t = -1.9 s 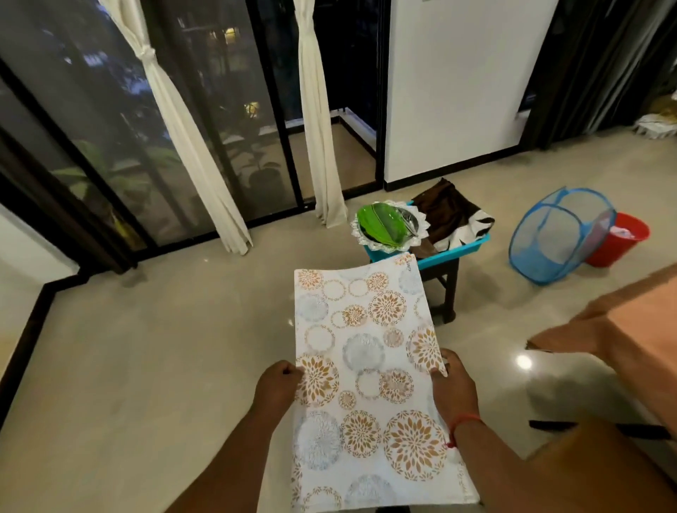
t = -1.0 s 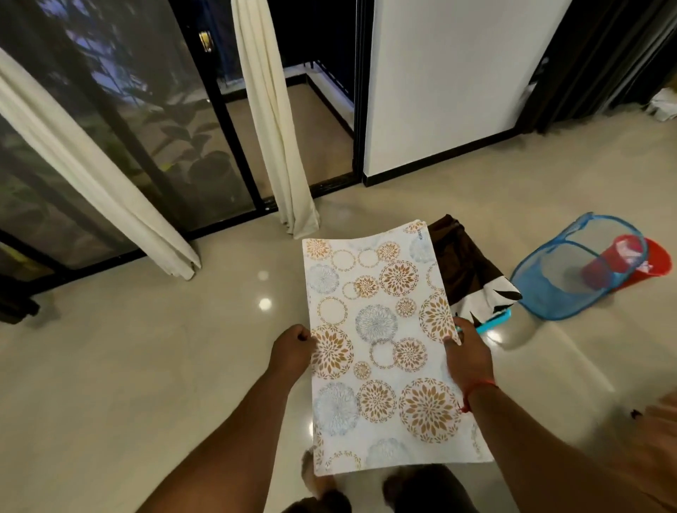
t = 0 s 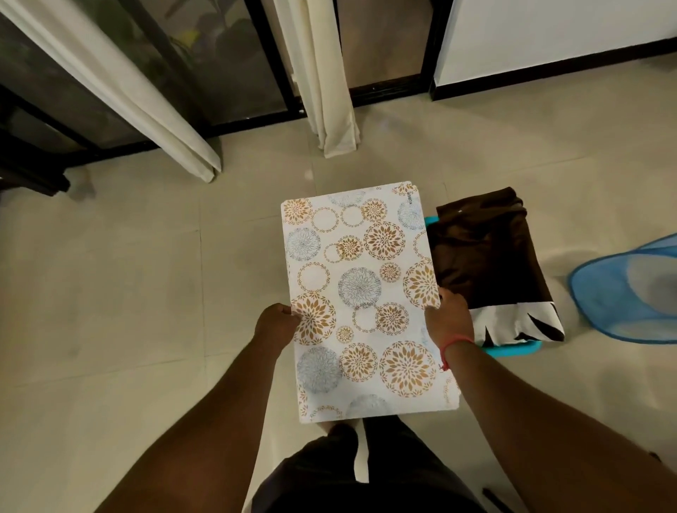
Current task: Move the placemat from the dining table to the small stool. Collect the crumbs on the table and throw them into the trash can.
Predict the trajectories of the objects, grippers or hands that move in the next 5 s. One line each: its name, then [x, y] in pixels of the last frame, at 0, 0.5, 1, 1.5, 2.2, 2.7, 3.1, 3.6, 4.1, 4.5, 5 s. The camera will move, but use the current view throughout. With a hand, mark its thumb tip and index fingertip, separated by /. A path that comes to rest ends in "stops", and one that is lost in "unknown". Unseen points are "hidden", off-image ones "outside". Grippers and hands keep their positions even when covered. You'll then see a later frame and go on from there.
white floral patterned placemat: [364, 308] [356, 312] [340, 332] [356, 343] stops
left hand: [300, 316]/[296, 318] [286, 321]/[290, 317] [272, 314]/[270, 300] [465, 366]/[465, 311] outside outside outside outside outside outside outside
right hand: [429, 308]/[431, 295] [422, 318]/[427, 307] [418, 358]/[439, 341] [571, 437]/[632, 424] outside outside outside outside outside outside outside

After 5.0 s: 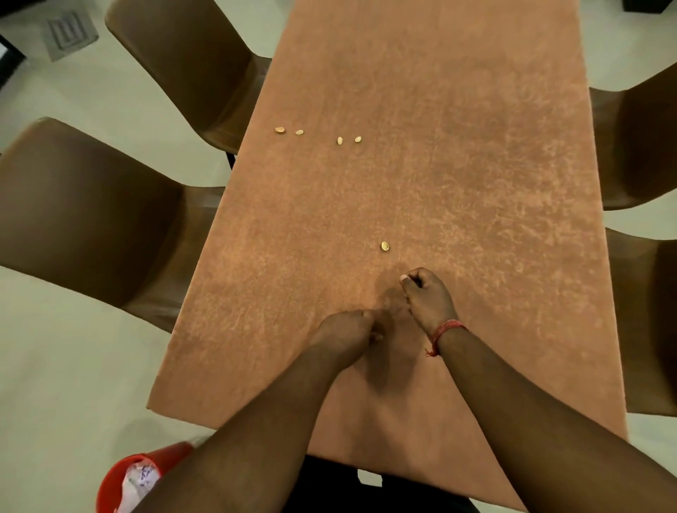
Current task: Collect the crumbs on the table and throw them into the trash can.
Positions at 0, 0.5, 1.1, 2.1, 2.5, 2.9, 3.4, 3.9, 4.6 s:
small nut shell crumb: [340, 141] [340, 141] [340, 141] [340, 141] [340, 141] [340, 141] [336, 149] [332, 159] hidden
left hand: [372, 328]/[377, 324] [288, 310]/[291, 322] [266, 256]/[264, 278] [283, 133]/[276, 124] [279, 124]/[277, 123] [280, 120]/[281, 127] [301, 127]/[299, 123] [296, 131]/[296, 128] [300, 128]/[295, 122]
right hand: [404, 275]/[401, 283] [383, 243]/[388, 235] [382, 227]/[379, 231] [359, 132]/[364, 130] [364, 126]/[364, 127] [353, 99]/[348, 122] [344, 132]/[343, 135] [335, 158]/[328, 168] [344, 174]/[331, 173]

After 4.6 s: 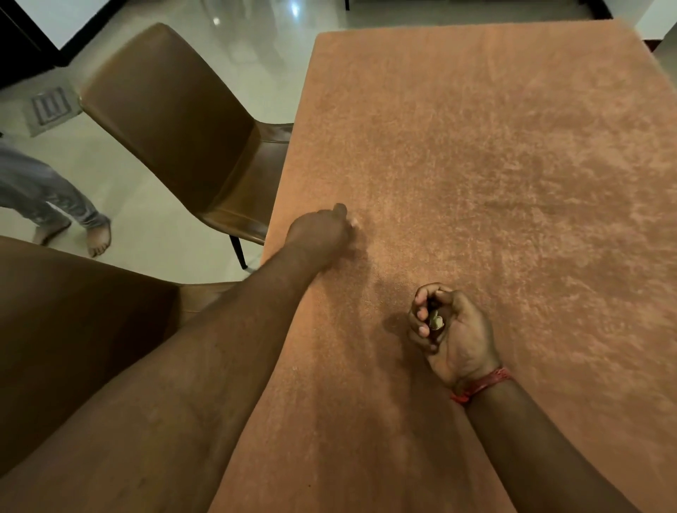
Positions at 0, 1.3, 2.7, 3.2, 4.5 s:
left hand: [347, 222]/[337, 213] [221, 482]/outside outside outside outside
right hand: [435, 297]/[420, 302] [246, 460]/[254, 512] outside outside outside

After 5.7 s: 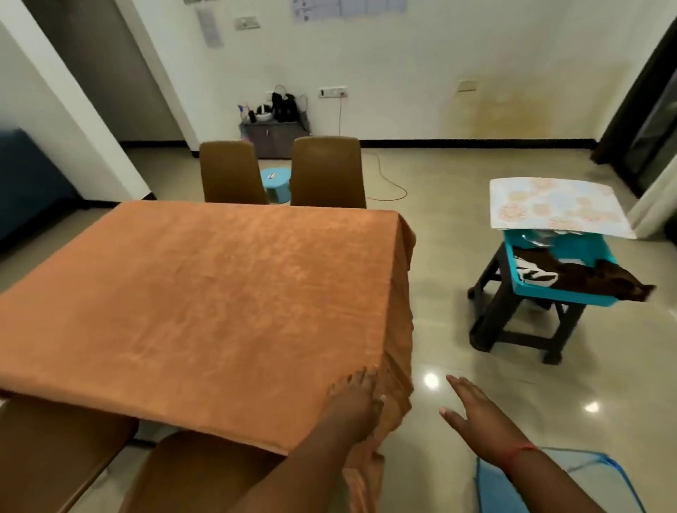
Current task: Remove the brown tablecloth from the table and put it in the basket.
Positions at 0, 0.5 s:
left hand: [378, 395]/[370, 365] [263, 369]/[242, 355]
right hand: [437, 405]/[446, 371] [357, 331]/[364, 306]

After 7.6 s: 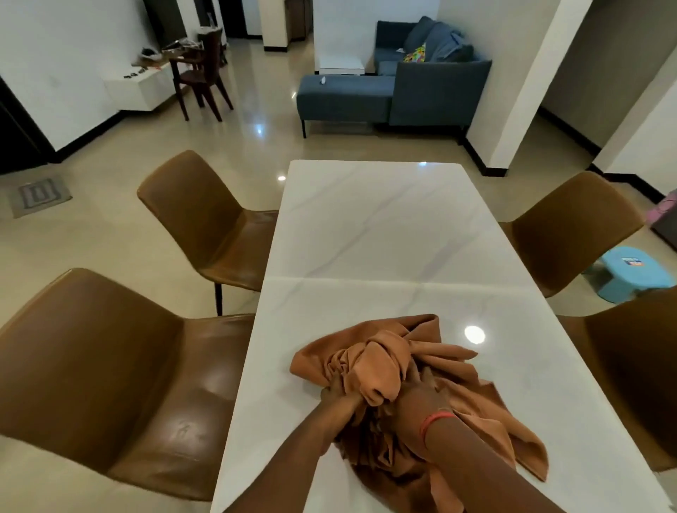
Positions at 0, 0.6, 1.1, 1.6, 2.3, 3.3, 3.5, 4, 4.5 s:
orange-brown tablecloth: hidden [367, 401] outside outside outside outside outside outside outside

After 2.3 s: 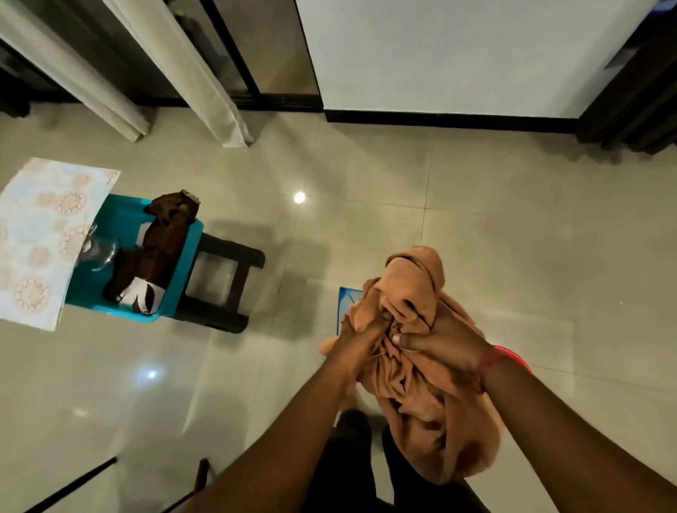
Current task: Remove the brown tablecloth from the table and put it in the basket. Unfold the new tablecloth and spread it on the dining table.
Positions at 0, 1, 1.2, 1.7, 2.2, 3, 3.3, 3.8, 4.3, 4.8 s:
orange-brown tablecloth: [418, 360] [400, 370] [387, 387] [380, 338] [376, 329] [376, 329] hidden hidden hidden hidden
dark brown and white tablecloth: [157, 252] [157, 252] [157, 252] [157, 252] [157, 252] [157, 252] [157, 252] [159, 246] [150, 246] [80, 238]
left hand: [393, 312]/[376, 302] [370, 340]/[368, 334] [360, 343]/[359, 332] [358, 348]/[351, 336] [322, 330]/[309, 305] [72, 287]/[48, 266] [86, 299]/[70, 292] [128, 283]/[136, 297] [110, 277]/[107, 275] [5, 237]/outside
right hand: [393, 338]/[393, 304] [363, 345]/[379, 319] [376, 343]/[380, 338] [389, 355]/[389, 342] [339, 343]/[343, 325] [113, 259]/[126, 228] [135, 238]/[141, 217] [159, 197]/[177, 183] [157, 214]/[152, 210] [47, 230]/[43, 224]

